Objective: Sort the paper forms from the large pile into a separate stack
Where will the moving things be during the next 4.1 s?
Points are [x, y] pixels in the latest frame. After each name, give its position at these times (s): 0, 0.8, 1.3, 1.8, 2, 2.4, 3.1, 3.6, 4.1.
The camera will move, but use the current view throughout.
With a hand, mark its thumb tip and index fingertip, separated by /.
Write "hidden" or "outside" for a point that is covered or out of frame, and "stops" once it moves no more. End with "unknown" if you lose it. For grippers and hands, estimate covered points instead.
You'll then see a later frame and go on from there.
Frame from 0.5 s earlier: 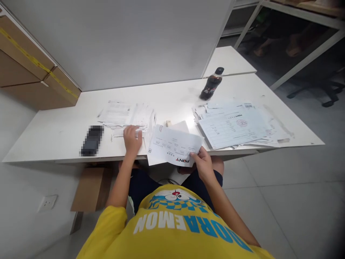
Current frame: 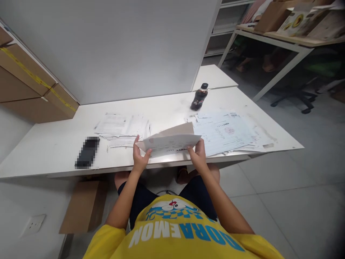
pale blue form set with PONY logo: [169, 142] [175, 146] [178, 159] [178, 153] [178, 153] [176, 154] [219, 132] [223, 131] [225, 131]
white form set with QR codes: [113, 123] [113, 123] [113, 123] [113, 123] [113, 123] [113, 123] [115, 124] [118, 125] [130, 127]
left hand: [150, 148]/[137, 136] [154, 154]/[149, 148] [154, 150]/[151, 143] [160, 150]/[162, 144] [168, 150]/[167, 139] [166, 151]/[171, 140] [129, 130]/[124, 125] [135, 131]/[125, 127] [140, 139]/[130, 132]
right hand: [189, 145]/[192, 139] [192, 147]/[194, 143] [196, 160]/[196, 155] [193, 155]/[192, 149] [192, 153]/[190, 147] [190, 155]/[188, 148] [197, 142]/[200, 132] [201, 142]/[205, 134] [177, 159]/[177, 147]

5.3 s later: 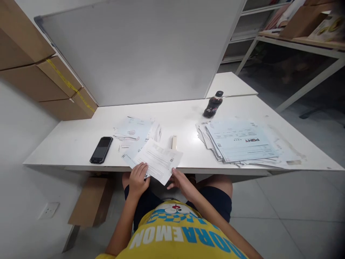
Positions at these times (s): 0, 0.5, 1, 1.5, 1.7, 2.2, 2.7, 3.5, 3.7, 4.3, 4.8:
white form set with QR codes: [156, 160] [147, 166] [151, 162] [167, 161] [170, 158] [188, 169] [186, 168] [193, 171] [190, 170] [192, 166] [191, 164]
left hand: [146, 173]/[149, 166] [148, 185]/[154, 179] [142, 169]/[125, 160] [147, 160]/[148, 160] [144, 163]/[144, 159] [172, 153]/[174, 143] [167, 156]/[165, 142] [175, 153]/[179, 147] [174, 151]/[178, 146] [174, 153]/[177, 148] [170, 150]/[173, 146]
right hand: [171, 168]/[164, 169] [159, 176]/[157, 177] [177, 168]/[169, 162] [185, 161]/[185, 156] [189, 168]/[187, 162] [207, 177]/[207, 167] [204, 174]/[207, 161] [213, 177]/[212, 171] [210, 175]/[208, 169] [210, 170]/[210, 165] [210, 167]/[210, 161]

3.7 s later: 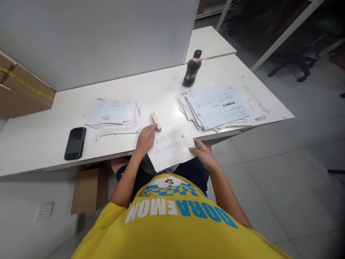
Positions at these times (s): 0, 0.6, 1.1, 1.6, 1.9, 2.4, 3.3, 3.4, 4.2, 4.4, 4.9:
white form set with QR codes: [170, 147] [172, 143] [171, 142] [170, 138] [169, 137] [211, 108] [215, 107] stops
stamped blue and white form set: [108, 111] [108, 111] [108, 111] [108, 111] [108, 111] [108, 111] [108, 114] [108, 116] [164, 139] [167, 138] [167, 141]
left hand: [154, 131]/[158, 126] [154, 133]/[157, 128] [150, 132]/[153, 127] [161, 138]/[162, 126] [158, 138]/[163, 128] [158, 137]/[156, 123] [124, 124]/[122, 118] [122, 123]/[124, 122] [165, 151]/[168, 147] [133, 129]/[135, 122] [112, 122]/[112, 119]
right hand: [190, 147]/[188, 141] [190, 143]/[189, 137] [189, 140]/[189, 134] [189, 139]/[188, 132] [188, 139]/[187, 132] [232, 109]/[235, 102] [242, 139]/[241, 128] [229, 147]/[224, 141] [183, 138]/[182, 136] [188, 136]/[187, 136] [186, 137]/[184, 135]

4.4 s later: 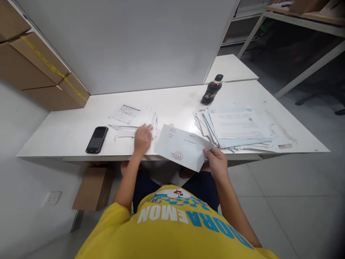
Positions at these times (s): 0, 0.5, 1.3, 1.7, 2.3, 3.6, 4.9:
stamped blue and white form set: [182, 147] [182, 150] [170, 147] [180, 143] [191, 158] [223, 133] [235, 124]
left hand: [151, 133]/[154, 127] [133, 124]/[133, 122] [178, 163]/[185, 155] [163, 147]/[153, 136] [169, 156]/[166, 145] [175, 154]/[178, 141] [156, 142]/[157, 132]
right hand: [204, 149]/[203, 149] [201, 150]/[199, 148] [187, 148]/[186, 146] [195, 145]/[196, 142] [214, 159]/[213, 150] [250, 129]/[252, 118] [189, 144]/[191, 137]

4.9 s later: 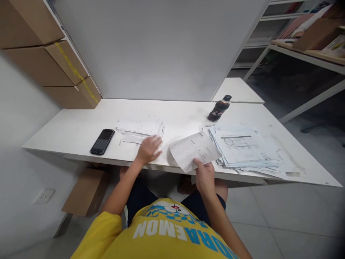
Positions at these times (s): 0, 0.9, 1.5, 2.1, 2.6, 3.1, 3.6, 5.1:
white sheets with faint print: [194, 150] [187, 158] [193, 147] [184, 160] [187, 165] [193, 173] [198, 168] [246, 152]
small cream stapler: hidden hidden hidden [180, 146] [180, 146] [180, 146] [180, 146] [166, 149]
left hand: [162, 151]/[164, 141] [160, 141]/[162, 140] [171, 152]/[157, 140] [160, 159]/[156, 152] [156, 165]/[159, 160] [176, 165]/[183, 156] [178, 159]/[186, 156] [151, 133]/[152, 129]
right hand: [196, 158]/[197, 150] [200, 161]/[201, 155] [203, 158]/[202, 157] [200, 169]/[200, 168] [203, 171]/[202, 170] [210, 178]/[207, 173] [217, 174]/[214, 168] [178, 153]/[176, 146]

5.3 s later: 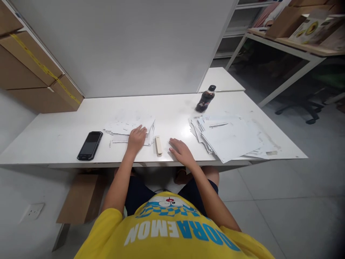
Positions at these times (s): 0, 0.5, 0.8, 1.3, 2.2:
loose bunch of white forms: [135, 127] [159, 137] [161, 139] [162, 140] [170, 141]
left hand: [145, 134]/[148, 131] [170, 154]/[177, 153] [163, 157]/[167, 152] [145, 151]/[150, 142] [170, 156]/[168, 139]
right hand: [170, 148]/[168, 142] [177, 143]/[174, 141] [177, 148]/[177, 147] [178, 148]/[178, 143] [178, 150]/[177, 142]

